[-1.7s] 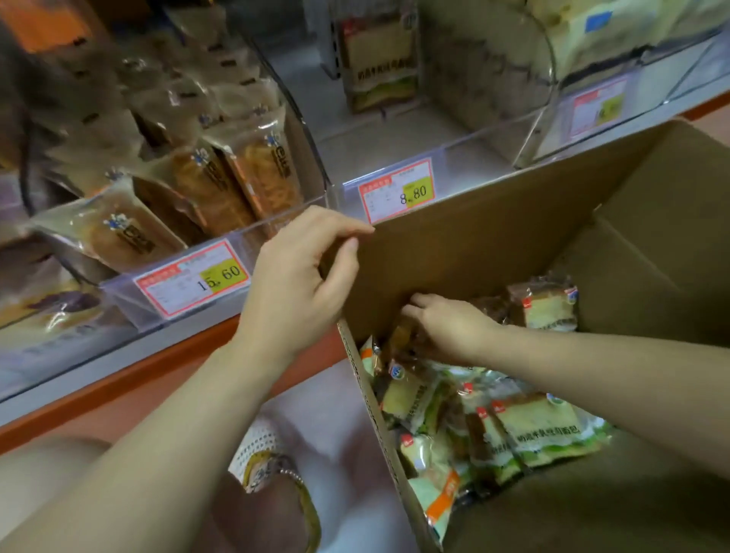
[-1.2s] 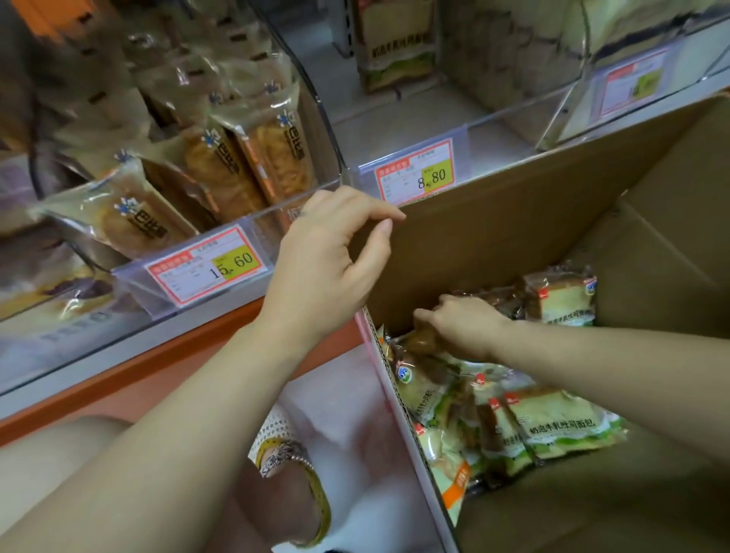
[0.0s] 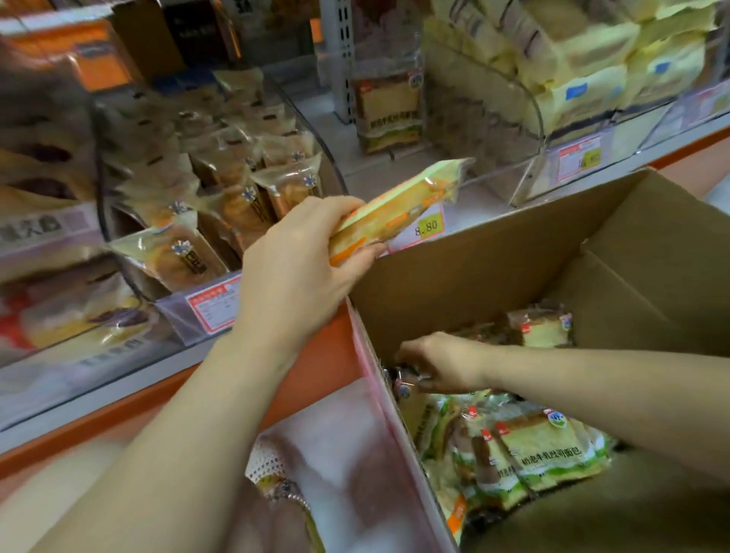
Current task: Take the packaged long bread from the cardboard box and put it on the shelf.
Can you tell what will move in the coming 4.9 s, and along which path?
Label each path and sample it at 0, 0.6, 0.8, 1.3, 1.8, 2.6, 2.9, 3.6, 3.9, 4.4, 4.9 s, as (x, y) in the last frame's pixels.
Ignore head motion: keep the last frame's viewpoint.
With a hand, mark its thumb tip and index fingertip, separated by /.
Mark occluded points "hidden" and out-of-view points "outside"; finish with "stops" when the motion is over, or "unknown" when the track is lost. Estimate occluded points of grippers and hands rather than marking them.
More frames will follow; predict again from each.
long bread in orange-striped wrapper: (394, 213) (395, 207) (389, 202) (269, 188) (51, 119) (24, 112) (30, 115) (48, 116) (68, 121) (76, 129) (182, 132)
long bread in orange-striped wrapper: (399, 380) (411, 367) (415, 363) (433, 286) (274, 183) (285, 205) (303, 221) (293, 222) (304, 224) (310, 224) (243, 227)
left hand: (381, 241)/(365, 202) (382, 237)/(366, 201) (381, 230)/(364, 192) (277, 236)/(250, 177) (91, 172)/(51, 129) (77, 162)/(34, 115) (78, 169)/(35, 121) (94, 167)/(53, 122) (112, 171)/(73, 125) (115, 181)/(78, 132) (161, 166)/(196, 136)
right hand: (410, 384)/(401, 365) (398, 369)/(388, 368) (425, 353)/(408, 345) (436, 204)/(451, 218) (230, 95)/(255, 107) (283, 207)/(231, 124) (306, 220)/(266, 157) (273, 218)/(261, 142) (298, 217)/(286, 172) (307, 218)/(301, 181) (196, 117)/(201, 79)

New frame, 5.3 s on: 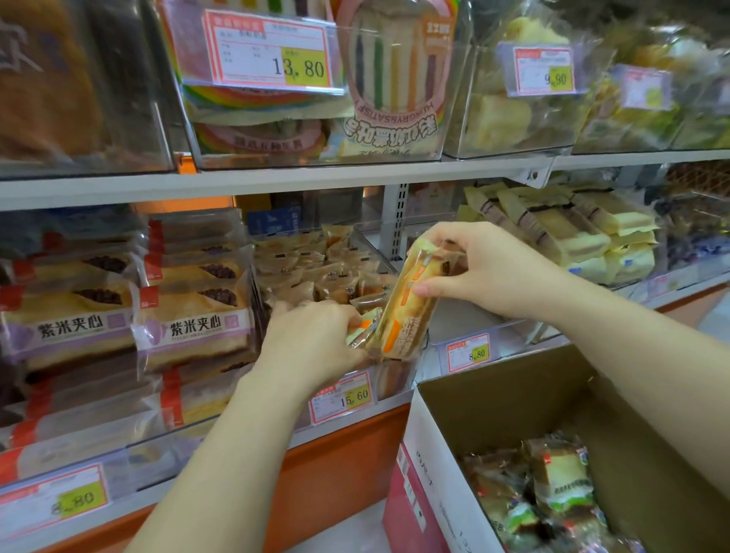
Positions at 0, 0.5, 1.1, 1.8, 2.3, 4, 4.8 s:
long bread in orange-striped wrapper: (408, 302) (410, 287) (362, 336) (352, 339) (354, 346) stops
long bread in orange-striped wrapper: hidden hidden hidden hidden hidden (512, 521) (537, 479)
left hand: (379, 343)/(364, 314) (346, 312)/(352, 312) (336, 293)/(346, 283) (336, 305)/(348, 278) (428, 367)/(441, 354) (462, 391)/(473, 390) (501, 477)/(451, 394)
right hand: (409, 286)/(407, 262) (407, 268)/(413, 252) (355, 335)/(339, 307) (355, 339)/(356, 324) (465, 399)/(455, 391) (514, 520)/(498, 509) (597, 462)/(588, 457)

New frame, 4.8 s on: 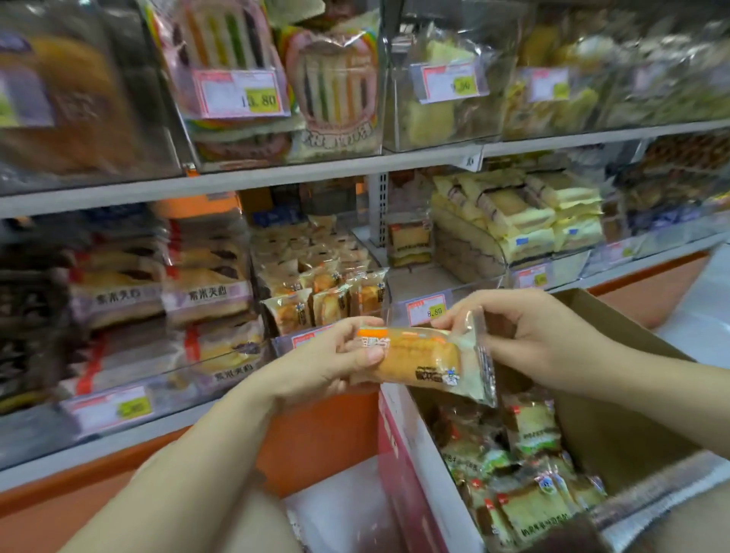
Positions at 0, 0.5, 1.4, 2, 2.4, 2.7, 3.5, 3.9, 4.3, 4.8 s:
long bread in orange-striped wrapper: (422, 359) (371, 276) (356, 268) (333, 281) (328, 283) (330, 294) (329, 301) (325, 308) (330, 304) (330, 304)
left hand: (394, 356)/(388, 325) (357, 300)/(341, 295) (319, 291)/(321, 267) (327, 286)/(328, 276) (318, 274)/(323, 269) (316, 292)/(328, 262) (320, 295)/(321, 260) (320, 308)/(321, 277) (304, 259)/(309, 244) (308, 261)/(311, 262)
right hand: (448, 338)/(433, 330) (384, 274)/(390, 254) (362, 269)/(357, 242) (334, 270)/(325, 248) (330, 271)/(320, 248) (333, 293)/(321, 269) (344, 303)/(330, 278) (344, 319)/(328, 299) (324, 298)/(324, 255) (305, 297)/(307, 262)

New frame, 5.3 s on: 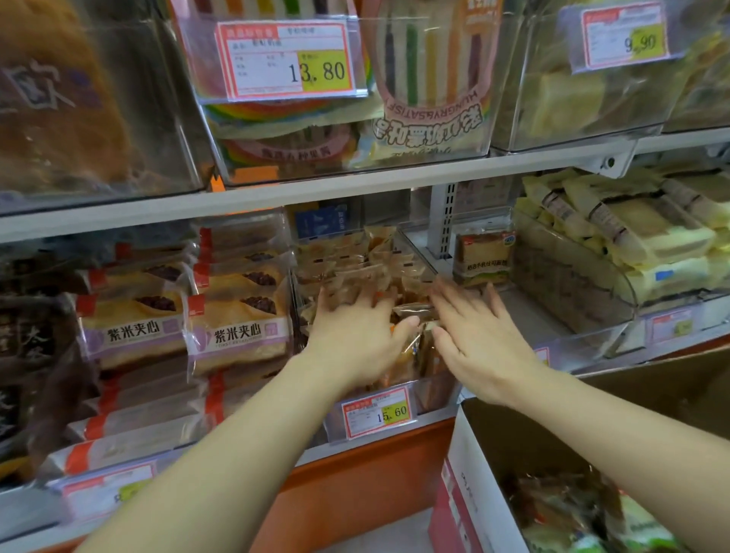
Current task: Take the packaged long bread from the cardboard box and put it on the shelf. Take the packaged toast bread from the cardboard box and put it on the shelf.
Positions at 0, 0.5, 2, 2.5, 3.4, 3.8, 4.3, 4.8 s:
bunch of toast bread packs: hidden hidden (539, 512) (531, 512) (687, 436) (721, 385) (632, 268) (487, 263)
left hand: (413, 311)/(398, 284) (408, 312)/(390, 278) (554, 384)/(562, 380) (555, 391)/(554, 381) outside/(698, 335) outside (699, 298)/(646, 215) (500, 264)/(476, 247)
right hand: (437, 324)/(422, 279) (419, 306)/(410, 290) (560, 529)/(521, 480) (553, 492)/(544, 494) outside outside outside (538, 265)/(523, 246)

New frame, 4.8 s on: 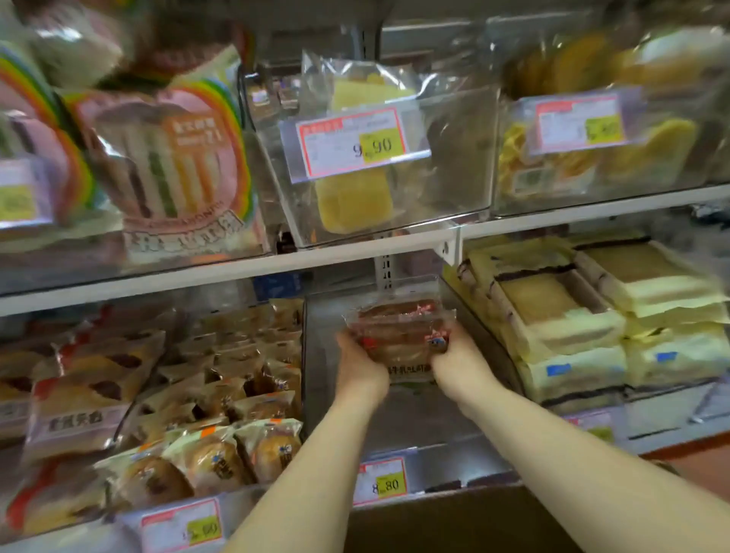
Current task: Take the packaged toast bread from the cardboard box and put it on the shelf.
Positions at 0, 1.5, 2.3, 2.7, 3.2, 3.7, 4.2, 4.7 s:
bunch of toast bread packs: (401, 337) (423, 352) (416, 346) (414, 328) stops
left hand: (382, 346)/(363, 326) (395, 345)/(381, 332) (397, 357)/(391, 331) (415, 380)/(410, 338) (383, 548)/(397, 516) (410, 550)/(424, 520) (415, 550)/(428, 522) outside/(446, 525)
right hand: (429, 348)/(418, 324) (421, 362)/(410, 358) (408, 352)/(402, 337) (465, 426)/(444, 396) outside outside outside outside

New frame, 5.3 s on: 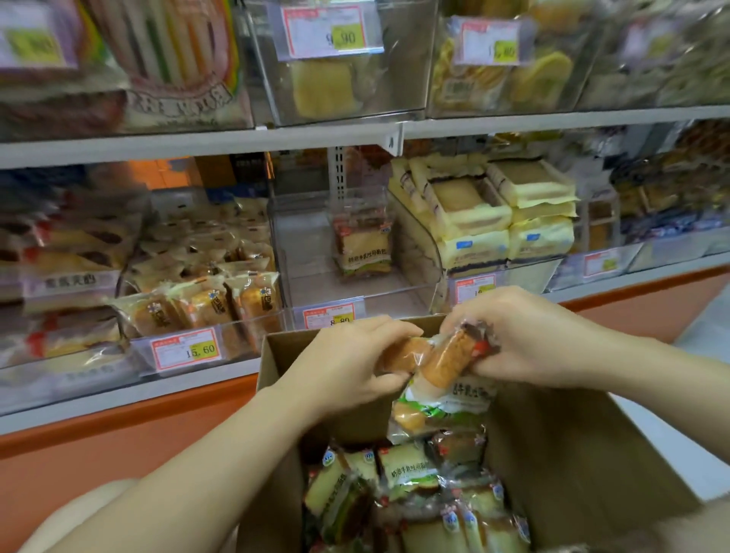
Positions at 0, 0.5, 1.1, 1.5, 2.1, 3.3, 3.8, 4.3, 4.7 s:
toast bread pack with green trim: (447, 382) (433, 219) (395, 233) (374, 252) (373, 258) (379, 265) stops
toast bread pack with green trim: (408, 357) (374, 234) (362, 244) (354, 242) (362, 232) (363, 246) stops
left hand: (408, 372)/(423, 330) (357, 236)/(353, 210) (364, 248)/(359, 236) (362, 254)/(357, 238) (368, 257)/(362, 246) (361, 360)/(368, 348) (362, 369)/(370, 358) (366, 374)/(372, 361) (365, 365)/(373, 353)
right hand: (451, 372)/(434, 351) (448, 229)/(435, 195) (416, 238)/(401, 215) (372, 244)/(353, 238) (376, 277)/(374, 235) (431, 418)/(412, 394) (456, 434)/(440, 427) (450, 424)/(449, 430) (435, 438)/(433, 414)

